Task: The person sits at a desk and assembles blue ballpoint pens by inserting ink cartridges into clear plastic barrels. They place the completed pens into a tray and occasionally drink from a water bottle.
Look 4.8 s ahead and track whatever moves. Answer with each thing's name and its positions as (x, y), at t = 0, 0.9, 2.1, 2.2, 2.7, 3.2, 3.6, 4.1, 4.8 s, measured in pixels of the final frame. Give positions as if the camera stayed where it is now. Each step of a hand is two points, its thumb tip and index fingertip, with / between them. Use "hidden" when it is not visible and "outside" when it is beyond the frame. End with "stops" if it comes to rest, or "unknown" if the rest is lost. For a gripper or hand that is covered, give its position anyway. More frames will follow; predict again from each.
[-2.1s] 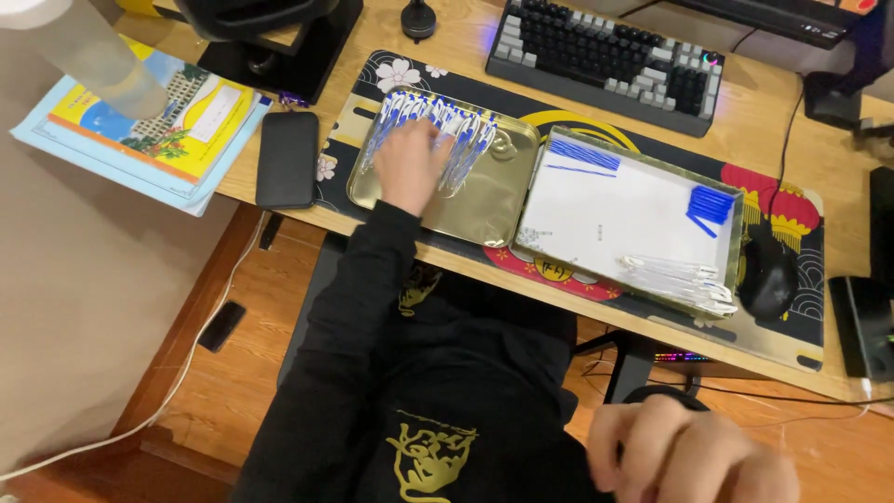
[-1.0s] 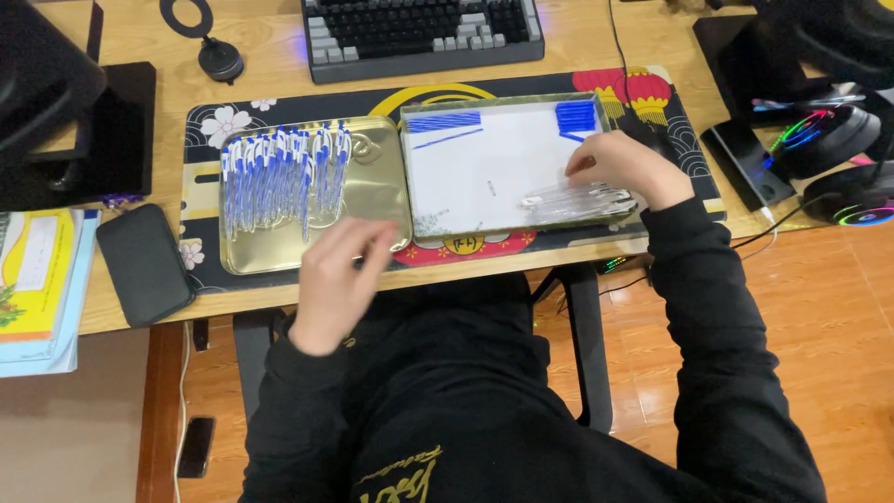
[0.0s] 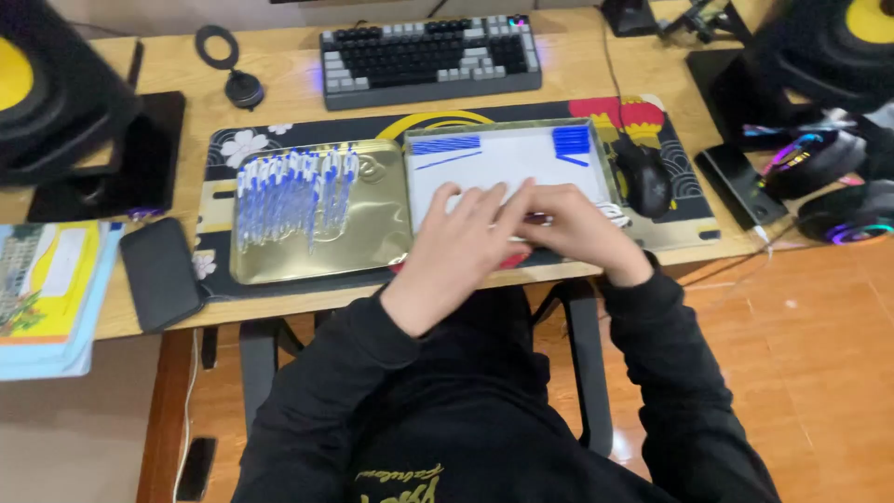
clear pen barrel with white clip: hidden (420, 250) (414, 275) (416, 273) (411, 271) (399, 269) (399, 271) (407, 270) (423, 284)
thin blue ink cartridge: (447, 159) (447, 159) (447, 159) (447, 159) (447, 159) (447, 159) (451, 167) (465, 207) (473, 241)
left hand: (524, 245)/(534, 193) (409, 264)/(411, 248) (434, 270)/(434, 258) (433, 269)/(433, 257) (425, 266)/(424, 255) (414, 262)/(414, 249) (415, 263)/(415, 250) (420, 268)/(420, 245) (442, 280)/(445, 268)
right hand: (515, 226)/(516, 227) (485, 201)/(477, 200) (438, 260)/(429, 250) (437, 262)/(428, 253) (427, 261)/(420, 253) (457, 168)/(452, 159) (465, 163)/(464, 161) (465, 219)/(450, 206) (471, 243)/(476, 224)

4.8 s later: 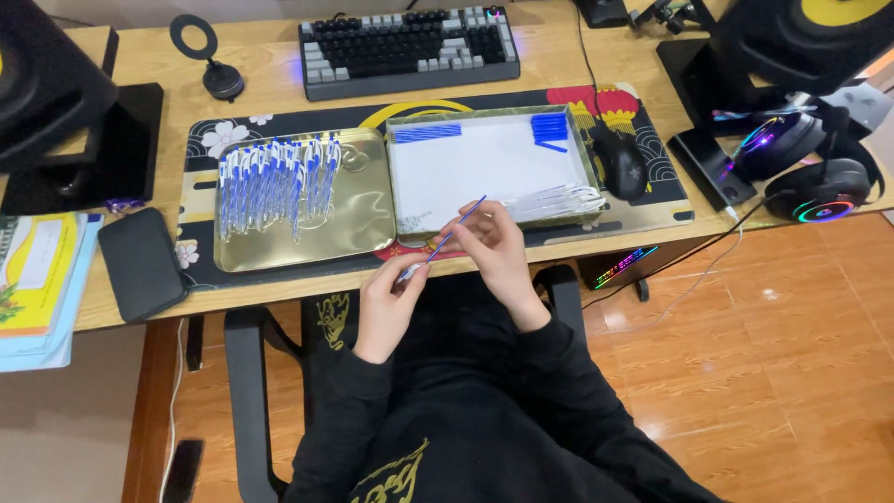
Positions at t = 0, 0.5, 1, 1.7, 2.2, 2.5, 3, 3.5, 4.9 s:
clear pen barrel with white clip: (409, 272) (405, 272) (404, 274) (411, 282) (415, 285) (415, 288) (415, 286) (427, 277) (424, 257)
thin blue ink cartridge: (457, 228) (438, 238) hidden hidden hidden hidden hidden hidden hidden
blue pen plunger: (550, 147) (550, 147) (545, 147) (438, 257) (443, 267) (445, 267) (443, 266) (439, 266) (441, 252)
right hand: (454, 229)/(459, 212) (434, 239)/(432, 229) (551, 155)/(552, 149) (435, 258)/(432, 246) (451, 264)/(444, 250) (455, 262)/(447, 254) (455, 259)/(454, 245) (445, 263)/(444, 255) (458, 261)/(443, 245)

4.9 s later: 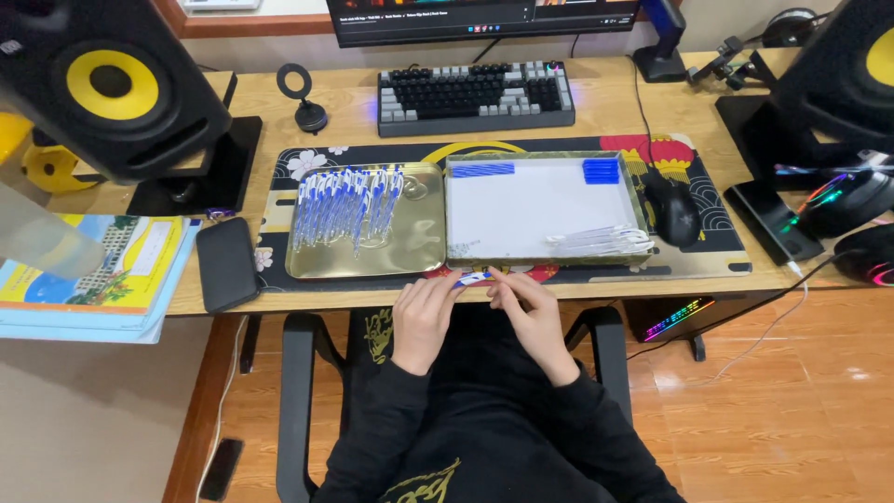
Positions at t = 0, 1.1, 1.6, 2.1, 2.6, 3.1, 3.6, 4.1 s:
clear pen barrel with white clip: (469, 279) (409, 239) hidden hidden hidden hidden hidden hidden
blue pen plunger: (486, 275) (427, 222) hidden hidden hidden hidden hidden hidden
clear pen barrel with white clip: hidden hidden hidden (584, 239) (582, 202) (472, 249) (416, 241) (437, 258)
left hand: (461, 286)/(462, 270) (410, 249)/(404, 241) (351, 202)/(342, 203) (366, 215)/(368, 215) (388, 236)/(391, 230) (457, 266)/(455, 243) (415, 271)/(420, 256) (439, 274)/(438, 267)
right hand: (501, 287)/(488, 270) (522, 273)/(507, 256) (579, 227)/(577, 225) (583, 233)/(573, 229) (576, 207)/(575, 201) (487, 236)/(478, 233) (478, 250)/(478, 249) (481, 243)/(483, 242)

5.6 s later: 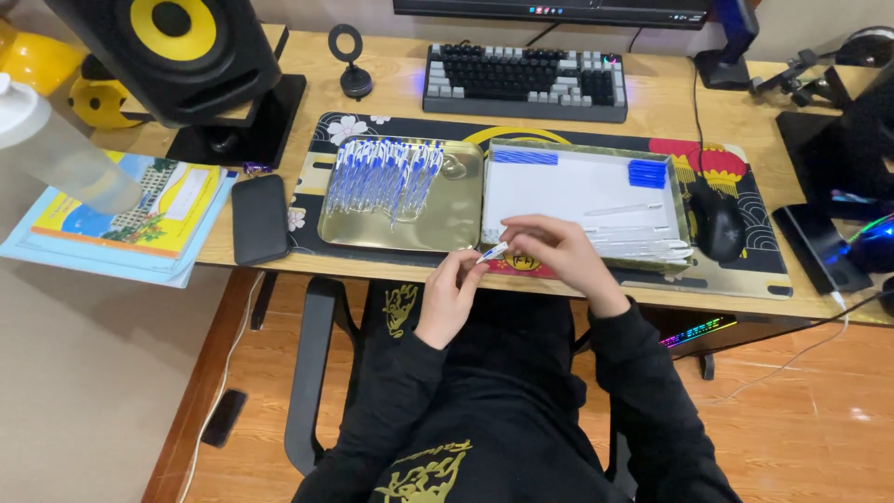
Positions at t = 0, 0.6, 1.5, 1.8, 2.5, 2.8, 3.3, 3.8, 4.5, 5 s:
clear pen barrel with white clip: (487, 256) (468, 245) (481, 250) (487, 255) (492, 257) (498, 257) (497, 209) (506, 212) (501, 208) (497, 222)
thin blue ink cartridge: hidden hidden (538, 196) (541, 241) (548, 232) (553, 232) hidden hidden hidden hidden
blue pen plunger: hidden hidden hidden hidden hidden hidden hidden hidden (568, 198) (540, 208)
left hand: (485, 265)/(480, 259) (466, 253)/(460, 247) (479, 265)/(474, 255) (482, 267)/(480, 256) (487, 267)/(485, 257) (490, 267)/(489, 256) (489, 219)/(490, 210) (500, 221)/(502, 211) (508, 213)/(519, 192) (522, 220)/(526, 204)
right hand: (516, 235)/(502, 221) (526, 167)/(529, 167) (544, 182)/(534, 162) (537, 233)/(529, 223) (537, 236)/(534, 229) (541, 235)/(538, 229) (604, 192)/(598, 188) (642, 186)/(640, 185) (574, 193)/(578, 183) (544, 209)/(549, 197)

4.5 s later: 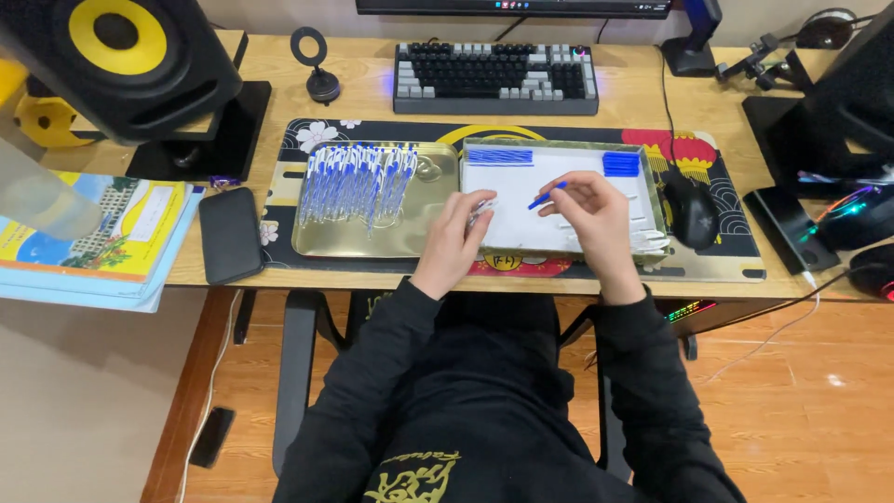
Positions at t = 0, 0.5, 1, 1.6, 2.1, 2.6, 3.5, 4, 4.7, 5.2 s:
clear pen barrel with white clip: (479, 210) (476, 225) (478, 229) (476, 230) (495, 228) (493, 217) (478, 214) (368, 164) hidden hidden
blue pen plunger: (546, 196) (519, 209) (519, 209) (512, 208) (510, 215) (518, 213) (501, 208) hidden hidden hidden
clear pen barrel with white clip: (606, 200) (606, 200) (606, 200) (606, 200) (606, 200) (606, 200) (606, 200) (606, 200) (609, 193) (438, 179)
left hand: (486, 214)/(496, 192) (500, 222)/(504, 206) (502, 222)/(505, 212) (500, 219)/(504, 210) (500, 231)/(511, 208) (495, 224)/(495, 213) (476, 220)/(475, 206) (391, 165)/(379, 170) (399, 156)/(390, 147) (450, 185)/(458, 169)
right hand: (552, 191)/(555, 180) (523, 209)/(527, 197) (521, 209)/(525, 196) (527, 205)/(523, 195) (513, 217)/(512, 211) (522, 216)/(520, 211) (515, 234)/(503, 206) (555, 212)/(547, 197) (597, 188)/(597, 181) (494, 213)/(491, 208)

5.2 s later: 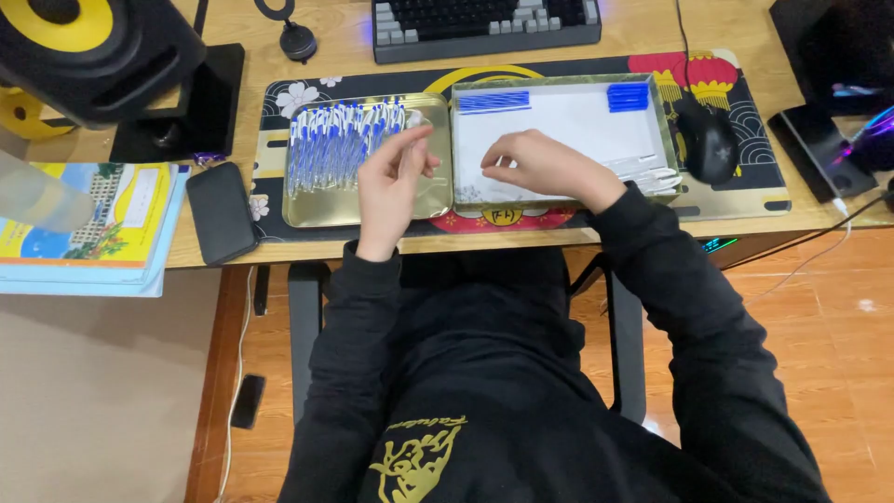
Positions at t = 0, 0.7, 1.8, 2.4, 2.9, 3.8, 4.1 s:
clear pen barrel with white clip: (409, 141) (432, 152) (469, 166) (473, 174) (470, 173) (400, 170) (418, 171)
left hand: (429, 146)/(436, 127) (426, 179)/(457, 164) (460, 191)/(466, 146) (463, 195)/(471, 169) (459, 193)/(464, 167) (394, 193)/(398, 174) (419, 190)/(414, 173)
right hand: (483, 171)/(480, 165) (468, 185)/(467, 184) (515, 133)/(515, 120) (501, 156)/(502, 142) (493, 163)/(492, 134) (507, 132)/(507, 130) (519, 144)/(516, 133)

